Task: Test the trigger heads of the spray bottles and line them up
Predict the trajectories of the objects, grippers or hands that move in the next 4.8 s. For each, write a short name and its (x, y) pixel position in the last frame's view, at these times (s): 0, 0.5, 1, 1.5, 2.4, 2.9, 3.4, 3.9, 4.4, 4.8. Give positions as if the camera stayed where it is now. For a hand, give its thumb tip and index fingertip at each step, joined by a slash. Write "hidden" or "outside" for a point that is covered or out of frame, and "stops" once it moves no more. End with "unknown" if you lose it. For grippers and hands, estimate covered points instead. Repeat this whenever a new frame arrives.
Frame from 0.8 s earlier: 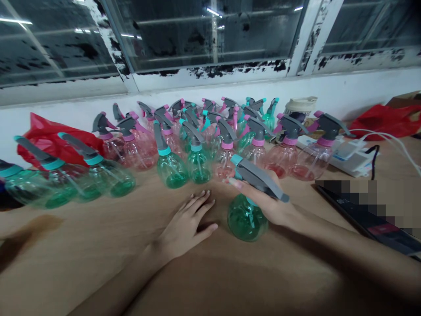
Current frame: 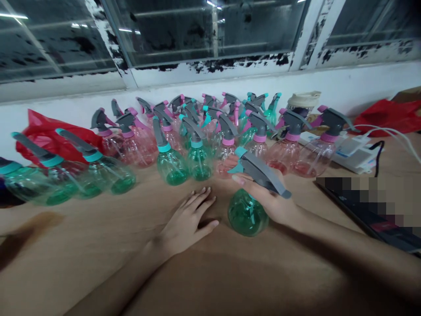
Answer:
green spray bottle with grey trigger head: (249, 198) (251, 200) (251, 199) (250, 199) (251, 198) (251, 199) (253, 201) (251, 199) (231, 211) (162, 247)
right hand: (234, 183)/(234, 180) (237, 179)/(236, 180) (236, 181)/(228, 170) (235, 184)/(237, 182) (239, 181)/(241, 178) (238, 182)/(233, 172) (238, 178)/(245, 185) (236, 185)/(238, 172) (211, 202)/(220, 189) (110, 272)/(138, 199)

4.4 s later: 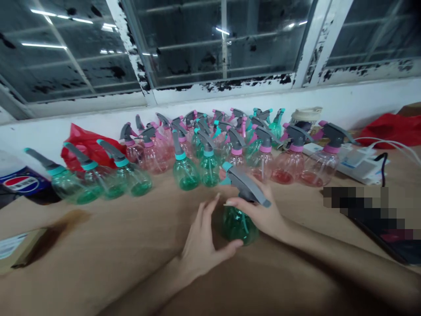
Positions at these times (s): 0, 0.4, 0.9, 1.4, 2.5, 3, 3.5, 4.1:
green spray bottle with grey trigger head: (241, 211) (183, 237) (156, 212) (159, 181) (157, 171) stops
green spray bottle with grey trigger head: (184, 167) (184, 167) (184, 167) (184, 167) (184, 167) (183, 169) (193, 192) (252, 240)
left hand: (237, 241)/(219, 199) (190, 253)/(183, 227) (151, 240)/(133, 207) (140, 237)/(137, 217) (151, 216)/(148, 209) (162, 182)/(145, 174) (158, 190)/(143, 180) (249, 278)/(242, 220)
right hand: (224, 202)/(231, 191) (146, 251)/(165, 196) (140, 226)/(157, 204) (146, 186)/(164, 173) (179, 171)/(190, 164) (172, 174)/(190, 161) (186, 205)/(196, 183) (257, 274)/(241, 211)

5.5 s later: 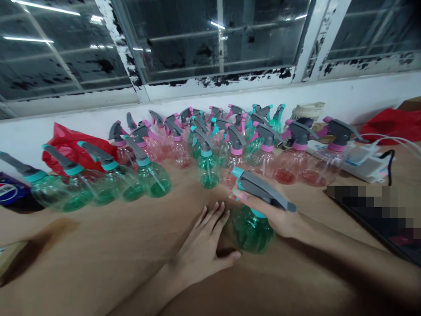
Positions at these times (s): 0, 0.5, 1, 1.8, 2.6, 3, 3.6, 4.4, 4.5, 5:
right hand: (238, 195)/(237, 196) (236, 197)/(232, 193) (235, 198)/(228, 188) (240, 196)/(254, 202) (238, 197)/(236, 193) (242, 199)/(255, 201) (243, 200)/(239, 197) (245, 201)/(262, 205) (244, 201)/(261, 207) (239, 198)/(238, 196)

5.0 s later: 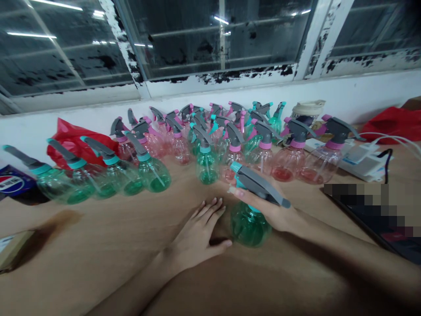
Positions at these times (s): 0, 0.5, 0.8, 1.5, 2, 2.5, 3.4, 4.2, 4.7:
green spray bottle with grey trigger head: (252, 211) (252, 212) (252, 212) (252, 213) (210, 197) (179, 175) (178, 168) (179, 164) (179, 164)
green spray bottle with grey trigger head: (207, 161) (207, 161) (207, 161) (207, 161) (207, 161) (207, 161) (207, 161) (205, 164) (213, 199)
left hand: (231, 245)/(226, 208) (230, 245)/(226, 207) (230, 244)/(226, 207) (231, 244)/(225, 210) (188, 249)/(192, 221) (178, 251)/(181, 224) (178, 250)/(181, 223) (177, 249)/(181, 224) (194, 240)/(189, 209)
right hand: (233, 193)/(232, 191) (232, 196)/(231, 185) (232, 197)/(231, 182) (258, 233)/(261, 196) (209, 214)/(216, 185) (168, 184)/(187, 166) (172, 177)/(185, 157) (195, 162)/(212, 157) (201, 203)/(222, 185)

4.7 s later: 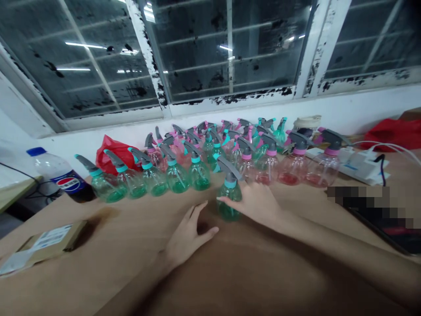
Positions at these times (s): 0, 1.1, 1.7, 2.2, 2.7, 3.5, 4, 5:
green spray bottle with grey trigger head: (230, 194) (270, 215) (260, 198) (259, 196) stops
left hand: (215, 227)/(209, 203) (282, 255)/(260, 204) (245, 234)/(240, 201) (245, 233)/(239, 202) unknown
right hand: (221, 195)/(237, 183) (260, 196)/(254, 187) (250, 186)/(241, 177) (249, 181)/(249, 185) (248, 184)/(242, 174) (249, 179)/(248, 185) (249, 181)/(254, 190) (251, 178)/(248, 180)

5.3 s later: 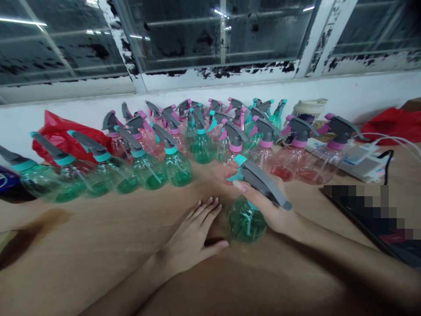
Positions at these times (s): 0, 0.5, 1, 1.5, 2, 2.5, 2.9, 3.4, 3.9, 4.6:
green spray bottle with grey trigger head: (249, 206) (249, 207) (251, 208) (250, 206) (251, 206) (252, 208) (253, 209) (249, 212) (209, 179) (204, 163)
left hand: (227, 245)/(223, 205) (228, 245)/(223, 205) (227, 245)/(223, 207) (227, 245)/(222, 208) (227, 245)/(222, 207) (227, 244)/(222, 208) (226, 244)/(222, 208) (228, 245)/(220, 208) (207, 225)/(203, 210) (208, 226)/(205, 210)
right hand: (236, 186)/(236, 192) (236, 186)/(231, 182) (235, 185)/(239, 194) (235, 188)/(231, 179) (235, 185)/(237, 189) (234, 195)/(229, 180) (238, 211)/(238, 170) (254, 229)/(261, 200) (207, 185)/(219, 170) (201, 169)/(208, 157)

